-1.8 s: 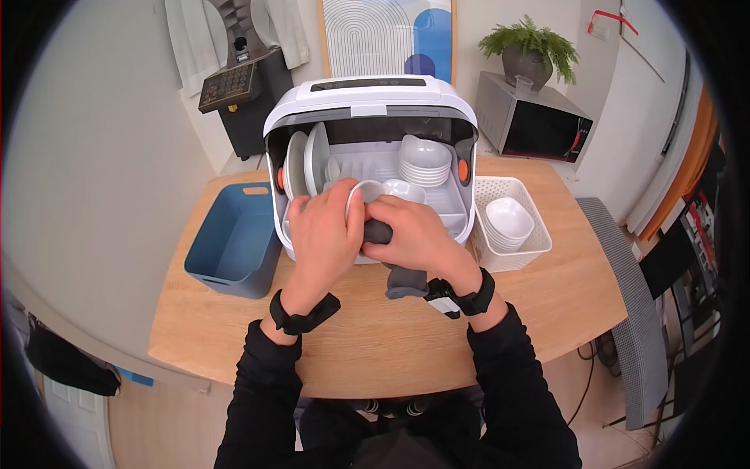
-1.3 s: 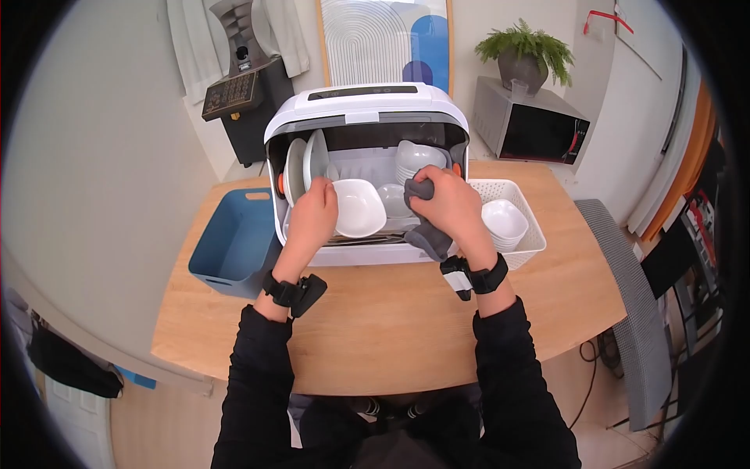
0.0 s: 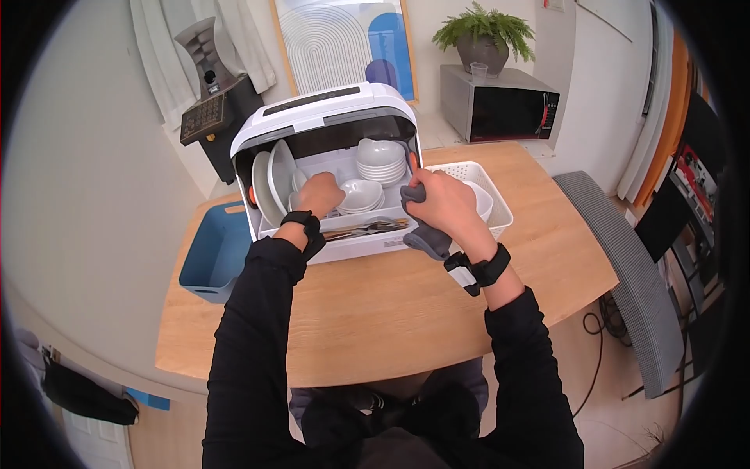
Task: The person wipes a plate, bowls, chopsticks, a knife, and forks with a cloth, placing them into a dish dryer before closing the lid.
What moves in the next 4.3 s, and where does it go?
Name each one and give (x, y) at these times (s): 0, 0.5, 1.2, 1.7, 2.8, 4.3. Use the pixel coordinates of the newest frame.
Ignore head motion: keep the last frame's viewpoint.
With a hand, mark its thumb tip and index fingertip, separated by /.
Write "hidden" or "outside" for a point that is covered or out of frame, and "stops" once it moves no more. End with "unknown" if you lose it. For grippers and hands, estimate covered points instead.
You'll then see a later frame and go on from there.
gray cloth: (422, 225) (452, 227) (502, 225) (502, 225) (309, 225) (319, 203)
small white bowl: (479, 198) (472, 197) (461, 196) (462, 191) (300, 197) (323, 226)
left hand: (335, 193)/(329, 198) (360, 183)/(354, 181) (450, 198)/(440, 190) (451, 179)/(442, 171) (272, 194)/(274, 189) (297, 205)/(298, 191)
right hand: (414, 206)/(417, 187) (442, 204)/(445, 186) (497, 209)/(501, 198) (496, 205)/(501, 194) (293, 219)/(291, 202) (316, 203)/(306, 186)

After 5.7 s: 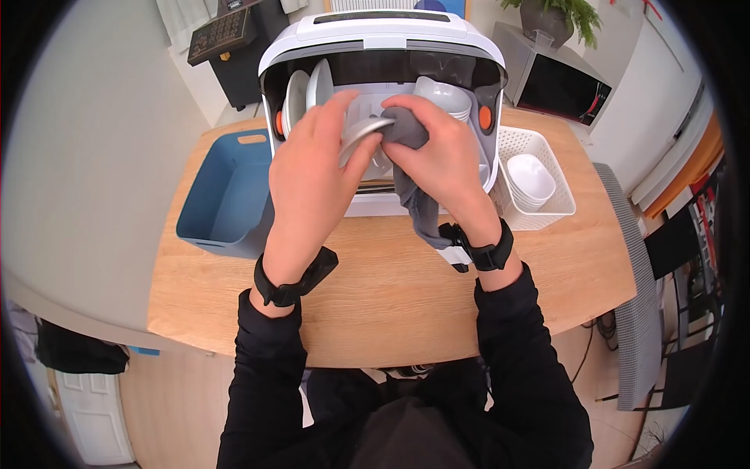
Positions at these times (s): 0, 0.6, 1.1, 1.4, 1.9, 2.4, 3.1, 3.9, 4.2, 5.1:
gray cloth: (410, 170) (417, 178) (445, 189) (447, 194) (445, 227) (444, 198) (444, 196) (449, 213) (451, 237) (425, 257)
small white bowl: (368, 148) (367, 144) (383, 144) (384, 152) (394, 194) (382, 156) (383, 156) (389, 174) (391, 208) (386, 193)
left hand: (362, 132)/(358, 106) (330, 156)/(336, 141) (353, 157)/(343, 131) (349, 174)/(351, 154) (372, 180)/(376, 163) (341, 172)/(354, 139) (351, 176)/(353, 150) (379, 167)/(368, 162) (382, 199)/(377, 195) (376, 193)/(369, 192)
right hand: (387, 141)/(389, 106) (396, 150)/(386, 116) (420, 130)/(423, 99) (417, 149)/(413, 115) (416, 185)/(403, 150) (410, 154)/(406, 121) (410, 151)/(405, 122) (408, 162)/(408, 158) (412, 182)/(417, 159) (393, 232)/(385, 199)

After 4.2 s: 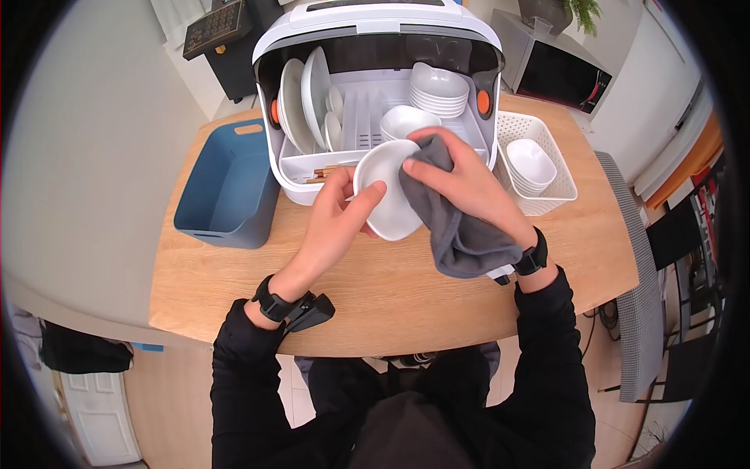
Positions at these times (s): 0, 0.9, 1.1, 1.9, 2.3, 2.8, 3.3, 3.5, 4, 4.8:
gray cloth: (451, 219) (425, 239) (471, 214) (451, 212) (459, 198) (434, 204) (441, 205) (443, 204) (435, 244) (509, 143)
small white bowl: (389, 190) (384, 175) (384, 180) (407, 229) (399, 188) (381, 191) (375, 178) (380, 188) (385, 182) (408, 118)
left hand: (380, 181)/(375, 177) (373, 175)/(367, 175) (361, 176)/(357, 164) (385, 218)/(400, 203) (373, 179)/(379, 150) (354, 160)/(388, 163) (339, 164)/(381, 166) (345, 166)/(372, 163) (370, 187)/(374, 155) (388, 99)/(387, 107)
right hand: (410, 164)/(415, 141) (391, 215)/(383, 182) (437, 178)/(429, 145) (404, 175)/(385, 162) (416, 151)/(406, 135) (402, 216)/(398, 174) (411, 176)/(414, 130) (422, 157)/(431, 119) (396, 217)/(382, 192) (512, 99)/(520, 83)

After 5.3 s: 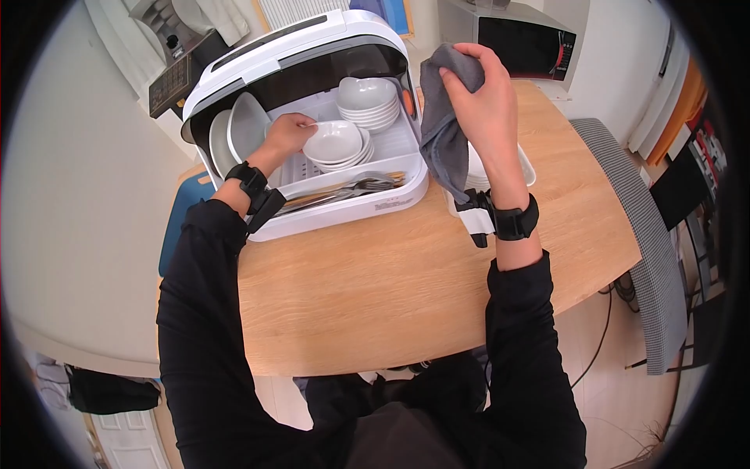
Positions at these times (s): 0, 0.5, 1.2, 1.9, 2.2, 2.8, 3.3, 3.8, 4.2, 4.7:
gray cloth: (444, 121) (474, 83) (380, 122) (324, 162) (337, 176) (331, 162) (343, 161) (511, 133) (557, 124) (542, 122)
left hand: (315, 126)/(316, 129) (318, 143)/(306, 148) (352, 134)/(341, 116) (286, 159)/(289, 138) (334, 183)/(318, 132) (311, 167)/(305, 159) (319, 152)/(311, 146) (461, 131)/(457, 115) (456, 146)/(453, 142) (454, 123)/(450, 118)
right hand: (446, 70)/(460, 49) (500, 67)/(529, 43) (388, 93)/(416, 47) (347, 136)/(340, 113) (339, 149)/(341, 132) (364, 121)/(360, 103) (400, 139)/(405, 98) (507, 123)/(528, 80) (556, 127)/(568, 97) (539, 129)/(550, 97)

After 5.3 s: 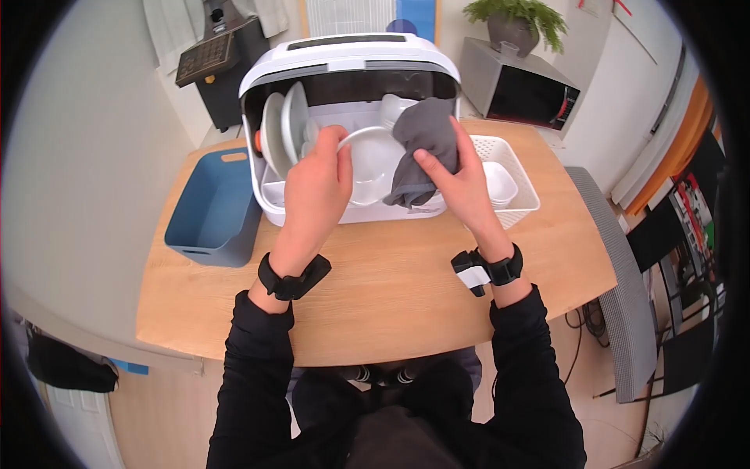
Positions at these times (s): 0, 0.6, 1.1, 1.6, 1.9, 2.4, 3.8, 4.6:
gray cloth: (422, 148) (389, 154) (381, 161) (399, 148) (391, 173) (394, 187) (389, 177) (395, 158)
small white bowl: (370, 165) (353, 159) (352, 170) (358, 155) (355, 172) (360, 196) (350, 177) (360, 153)
left hand: (347, 147)/(343, 136) (342, 152)/(341, 136) (330, 175)/(327, 168) (340, 170)/(338, 152) (334, 180)/(335, 164) (341, 202)/(338, 183) (331, 176)/(326, 154) (339, 172)/(336, 152)
right hand: (415, 155)/(436, 113) (377, 151)/(385, 126) (380, 165)/(371, 137) (391, 150)/(386, 120) (383, 177)/(374, 145) (384, 182)/(382, 157) (382, 182)/(379, 129) (390, 147)/(399, 122)

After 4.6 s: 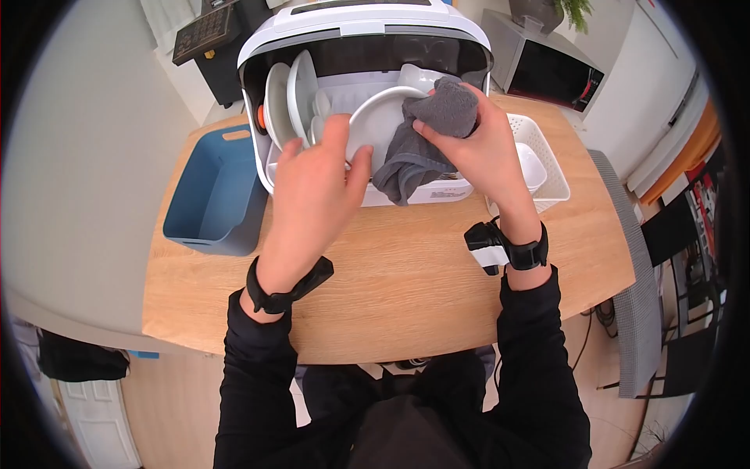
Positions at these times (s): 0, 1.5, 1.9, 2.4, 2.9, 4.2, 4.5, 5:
gray cloth: (424, 138) (413, 175) (412, 176) (435, 156) (363, 160) (428, 130) (430, 132) (419, 128)
small white bowl: (382, 131) (362, 162) (364, 156) (368, 142) (363, 116) (382, 140) (390, 145) (375, 148)
left hand: (357, 154)/(352, 130) (348, 141)/(366, 155) (348, 129)/(368, 137) (331, 116)/(339, 110) (350, 123)/(340, 103) (405, 184)/(418, 187) (385, 145)/(385, 137) (336, 115)/(350, 107)
right hand: (418, 125)/(429, 96) (401, 168)/(402, 144) (408, 162)/(401, 146) (447, 170)/(423, 119) (381, 163)/(362, 129) (412, 129)/(407, 107) (414, 128)/(416, 100) (400, 123)/(417, 84)

